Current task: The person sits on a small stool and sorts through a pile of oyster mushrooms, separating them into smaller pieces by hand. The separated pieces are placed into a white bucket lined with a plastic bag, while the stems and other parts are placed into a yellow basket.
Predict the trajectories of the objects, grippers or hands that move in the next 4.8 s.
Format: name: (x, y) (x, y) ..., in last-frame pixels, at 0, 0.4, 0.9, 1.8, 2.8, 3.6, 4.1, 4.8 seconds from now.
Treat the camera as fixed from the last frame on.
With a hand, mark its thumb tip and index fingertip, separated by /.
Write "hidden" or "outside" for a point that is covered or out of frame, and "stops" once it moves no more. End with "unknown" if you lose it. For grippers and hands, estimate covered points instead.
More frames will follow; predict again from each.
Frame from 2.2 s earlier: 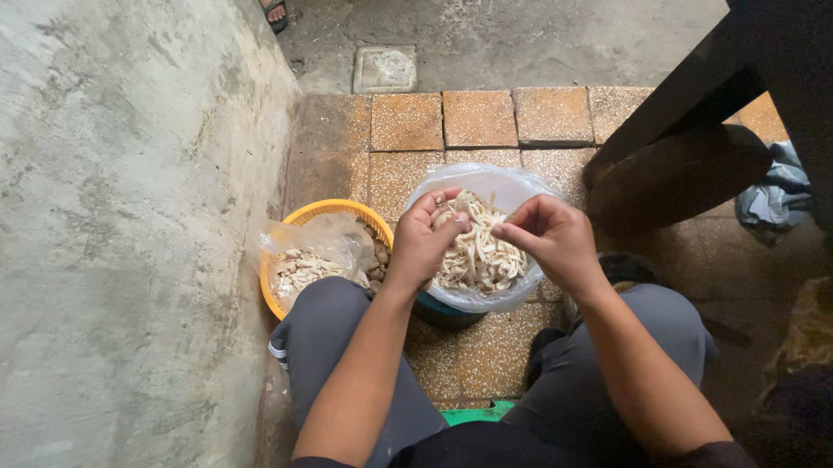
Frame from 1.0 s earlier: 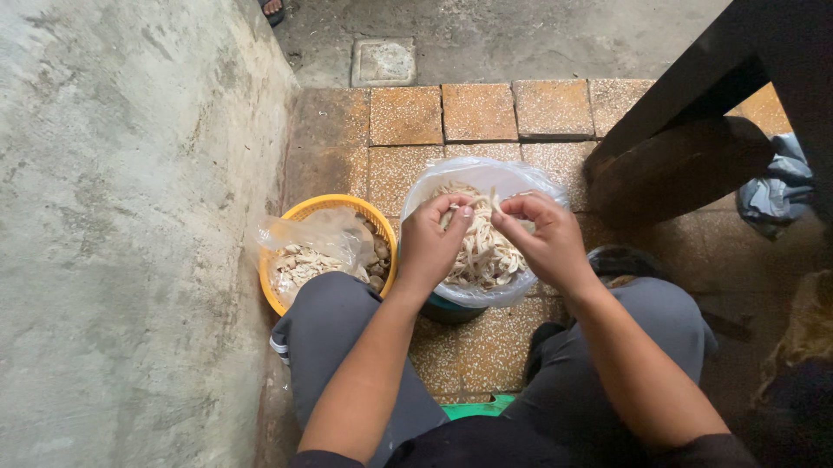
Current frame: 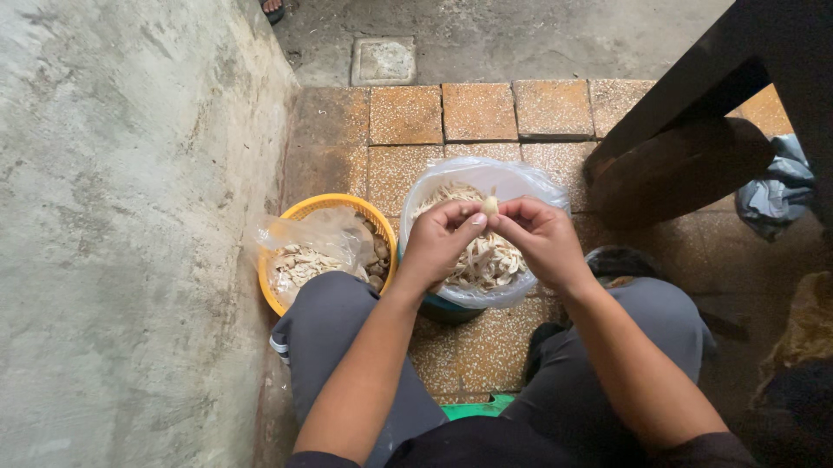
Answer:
small pale oyster mushroom piece: (488, 207) (446, 183) (490, 201) (474, 201) (485, 203) (491, 202) (456, 189) hidden
left hand: (484, 219)/(489, 205) (450, 191)/(451, 179) (484, 217)/(482, 192) (459, 207)/(453, 179) (480, 216)/(474, 185) (488, 220)/(491, 205) (455, 203)/(459, 186) (432, 204)/(441, 171)
right hand: (494, 220)/(490, 216) (521, 203)/(516, 200) (510, 210)/(497, 206) (506, 216)/(508, 214) (489, 224)/(487, 217) (501, 212)/(503, 208) (523, 193)/(517, 182) (468, 246)/(463, 240)

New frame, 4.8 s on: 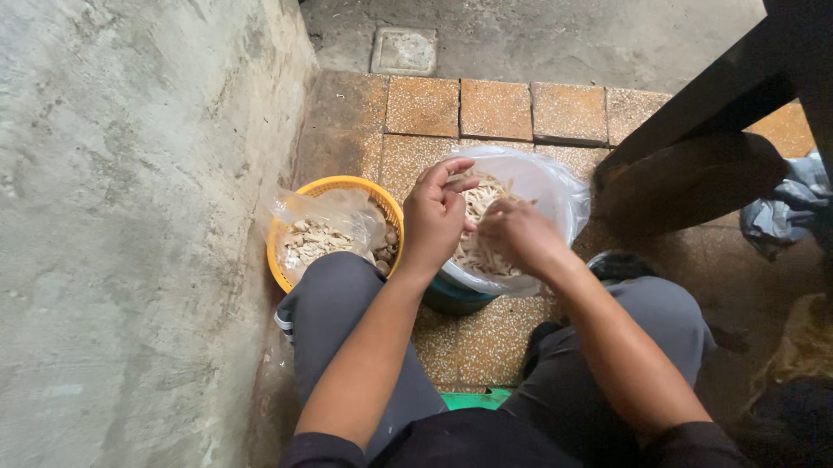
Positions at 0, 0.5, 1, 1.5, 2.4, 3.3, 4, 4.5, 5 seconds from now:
clear plastic bag of mushroom pieces: (327, 231) (327, 231) (327, 231) (327, 231) (335, 230) (319, 227) (312, 236) (334, 238) (334, 248)
left hand: (458, 191)/(470, 158) (470, 173)/(474, 165) (325, 178)/(350, 138) (300, 249)/(298, 239) (363, 233)/(358, 230) (328, 245)/(318, 225) (322, 246)/(307, 236) (354, 269)/(345, 259) (328, 264)/(297, 259)
right hand: (485, 238)/(480, 232) (502, 215)/(495, 195) (522, 185)/(522, 178) (517, 203)/(515, 188) (516, 207)/(515, 194) (510, 212)/(510, 197) (510, 219)/(509, 201) (511, 223)/(511, 205) (511, 236)/(509, 218)

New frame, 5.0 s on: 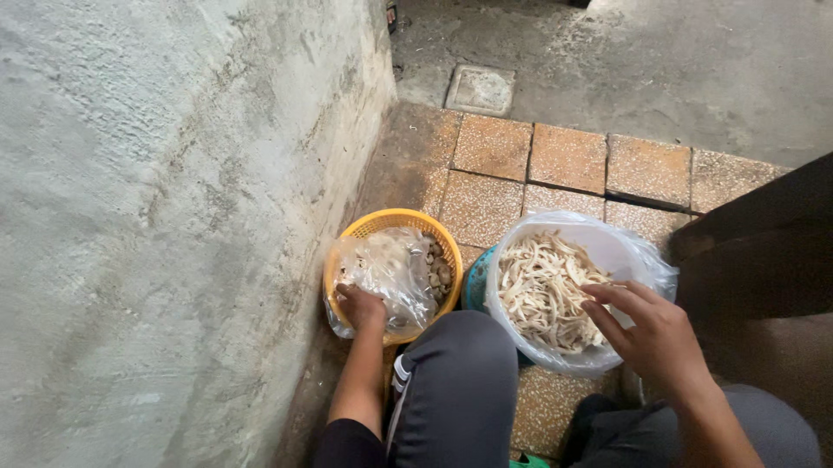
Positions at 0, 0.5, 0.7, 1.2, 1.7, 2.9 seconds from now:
clear plastic bag of mushroom pieces: (383, 277) (375, 271) (371, 276) (374, 276) (375, 275) (404, 291)
left hand: (370, 288)/(341, 278) (366, 283)/(364, 277) (381, 303)/(379, 299) (404, 312)/(399, 307) (413, 294)/(401, 281) (545, 268)/(542, 232)
right hand: (586, 309)/(585, 289) (576, 305)/(574, 287) (578, 305)/(575, 285) (572, 302)/(572, 283) (570, 305)/(568, 287) (597, 280)/(578, 260)

